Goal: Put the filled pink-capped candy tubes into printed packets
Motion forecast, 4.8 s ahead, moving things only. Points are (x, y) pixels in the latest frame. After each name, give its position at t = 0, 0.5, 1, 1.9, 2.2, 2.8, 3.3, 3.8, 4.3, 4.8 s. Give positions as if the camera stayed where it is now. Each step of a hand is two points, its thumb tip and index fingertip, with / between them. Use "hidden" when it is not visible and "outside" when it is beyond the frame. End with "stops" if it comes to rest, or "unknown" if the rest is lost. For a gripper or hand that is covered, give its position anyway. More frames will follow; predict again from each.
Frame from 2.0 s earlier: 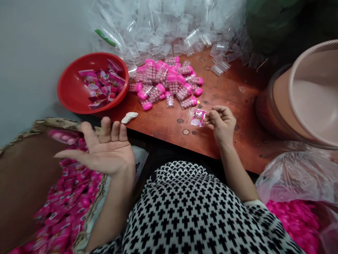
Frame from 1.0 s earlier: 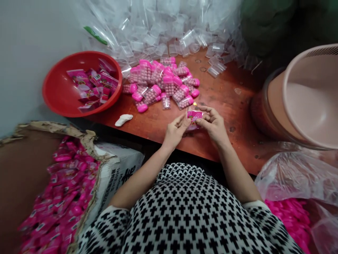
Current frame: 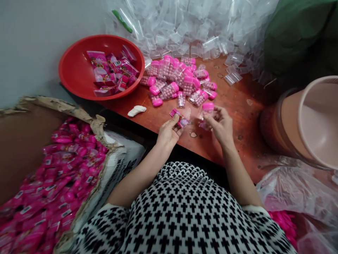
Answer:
pink printed packet: (179, 118) (192, 119) (199, 115) (204, 117) (199, 115) (88, 141) hidden hidden hidden hidden
pink-capped candy tube: (206, 113) (200, 131) (204, 129) (202, 128) (200, 126) hidden hidden hidden hidden hidden
pink printed packet: hidden (213, 122) (213, 122) (213, 122) (213, 122) (213, 122) (210, 121) (206, 124) (184, 125) (182, 119)
pink-capped candy tube: (199, 98) (199, 98) (199, 98) (199, 98) (199, 98) (199, 98) (199, 98) (199, 98) (199, 96) (199, 128)
left hand: (177, 115)/(177, 117) (192, 114)/(190, 119) (205, 118)/(201, 122) (209, 124)/(204, 128) (203, 122)/(200, 125) (145, 121)/(150, 113) (205, 126)/(208, 123) (207, 124)/(204, 128) (184, 117)/(179, 124) (180, 113)/(179, 116)
right hand: (204, 116)/(209, 109) (195, 136)/(201, 126) (197, 135)/(209, 121) (199, 132)/(208, 117) (203, 134)/(209, 120) (225, 118)/(225, 116) (223, 121)/(222, 121) (205, 123)/(206, 115) (195, 99)/(205, 94) (200, 129)/(202, 116)

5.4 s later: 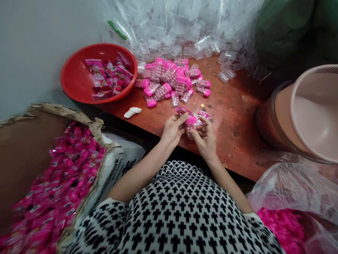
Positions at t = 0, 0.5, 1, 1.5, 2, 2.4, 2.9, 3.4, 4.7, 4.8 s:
pink printed packet: (184, 114) (188, 109) (193, 111) (188, 112) (53, 137) hidden hidden hidden hidden hidden
pink-capped candy tube: (191, 126) (192, 126) (194, 126) (192, 124) (66, 133) hidden hidden hidden hidden hidden
pink printed packet: (204, 116) (204, 116) (204, 116) (204, 116) (204, 116) (205, 118) (207, 117) (191, 117) (171, 111) (174, 110)
pink-capped candy tube: (204, 83) (204, 83) (204, 83) (204, 83) (204, 83) (204, 83) (204, 83) (204, 83) (205, 89) (210, 90)
left hand: (189, 113)/(186, 115) (195, 116)/(192, 121) (197, 120)/(194, 124) (194, 121)/(192, 124) (88, 124)/(113, 104) (201, 123)/(201, 117) (205, 121)/(203, 112) (192, 119)/(190, 124) (175, 109)/(169, 117) (176, 109)/(174, 114)
right hand: (191, 130)/(198, 118) (192, 127)/(199, 117) (194, 126)/(202, 114) (195, 128)/(199, 119) (212, 115)/(214, 113) (219, 117)/(220, 117) (207, 116)/(213, 110) (195, 117)/(201, 111) (210, 91)/(205, 91) (220, 90)/(214, 88)

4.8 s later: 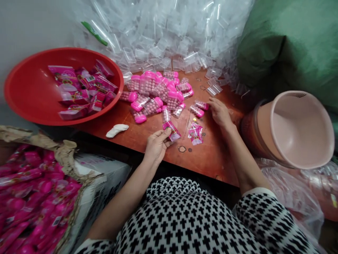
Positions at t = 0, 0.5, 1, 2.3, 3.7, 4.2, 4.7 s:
pink printed packet: (172, 131) (176, 132) (172, 131) (179, 130) (185, 128) (61, 174) hidden
pink-capped candy tube: (202, 105) (203, 107) (206, 110) (185, 140) (187, 140) hidden hidden
left hand: (173, 129)/(169, 133) (176, 128)/(170, 134) (168, 126)/(168, 128) (187, 130)/(181, 137) (193, 137)/(188, 138) (92, 153)/(116, 136) (196, 140)/(199, 137)
right hand: (211, 106)/(205, 103) (203, 106)/(195, 104) (208, 114)/(207, 107) (187, 141)/(185, 138) (193, 146)/(190, 139) (214, 126)/(212, 127) (216, 132)/(215, 134)

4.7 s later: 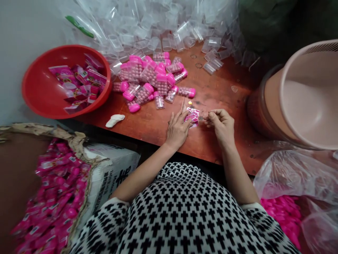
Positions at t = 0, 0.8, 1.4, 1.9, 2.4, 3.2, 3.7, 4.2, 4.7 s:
pink printed packet: (193, 116) (175, 122) (166, 117) (161, 113) (167, 112) (173, 106) (175, 110) (171, 115) (140, 126)
pink-capped candy tube: (186, 92) (185, 91) (196, 93) (191, 106) (176, 127) (179, 123) (179, 125) (177, 127) (151, 135)
left hand: (192, 124)/(195, 121) (180, 121)/(176, 127) (166, 114)/(164, 118) (157, 111)/(159, 112) (168, 110)/(166, 118) (181, 118)/(179, 122) (183, 121)/(182, 125) (179, 127)/(178, 130) (149, 141)/(150, 142)
right hand: (209, 112)/(210, 115) (183, 93)/(184, 88) (193, 94)/(203, 90) (186, 114)/(188, 110) (172, 133)/(177, 131) (177, 131)/(181, 129) (177, 133)/(179, 132) (172, 135)/(184, 126) (148, 144)/(159, 133)

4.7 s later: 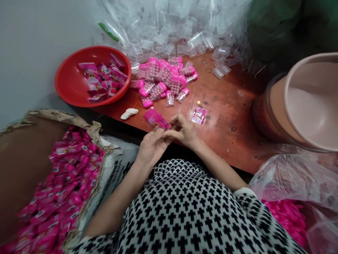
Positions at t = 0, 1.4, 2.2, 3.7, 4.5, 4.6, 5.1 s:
pink printed packet: (199, 115) (193, 118) (162, 115) (172, 114) (175, 113) (177, 111) (181, 111)
pink-capped candy tube: hidden hidden (178, 82) (193, 123) (186, 125) stops
left hand: (164, 129)/(163, 131) (194, 119)/(193, 123) (161, 113)/(160, 115) (171, 110)/(172, 111) (181, 110)/(180, 117) (182, 109)/(180, 117) (190, 114)/(186, 123)
right hand: (161, 134)/(170, 125) (192, 116)/(196, 110) (174, 87)/(177, 80) (193, 131)/(196, 121) (186, 127)/(186, 127) stops

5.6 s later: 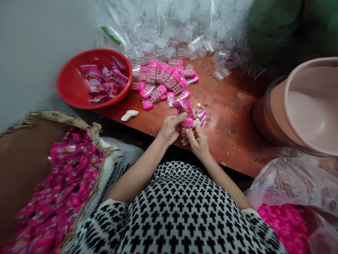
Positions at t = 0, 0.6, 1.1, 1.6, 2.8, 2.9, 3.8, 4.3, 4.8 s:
pink printed packet: (184, 108) (185, 111) (193, 122) (181, 106) (95, 124) (54, 141) hidden hidden hidden
pink-capped candy tube: (187, 128) (187, 128) (188, 135) (185, 124) (116, 128) (55, 140) hidden hidden hidden
left hand: (190, 113)/(186, 124) (193, 120)/(189, 127) (198, 131)/(192, 137) (186, 112)/(186, 119) (106, 128)/(126, 128) (38, 146)/(88, 124) (201, 122)/(203, 116) (129, 113)/(129, 113) (197, 113)/(197, 112)
right hand: (186, 130)/(186, 129) (188, 128)/(187, 130) (188, 107)/(191, 115) (185, 130)/(189, 126) (176, 126)/(179, 125) (189, 118)/(190, 120) (206, 113)/(210, 110) (197, 115)/(203, 111) (204, 110)/(208, 107)

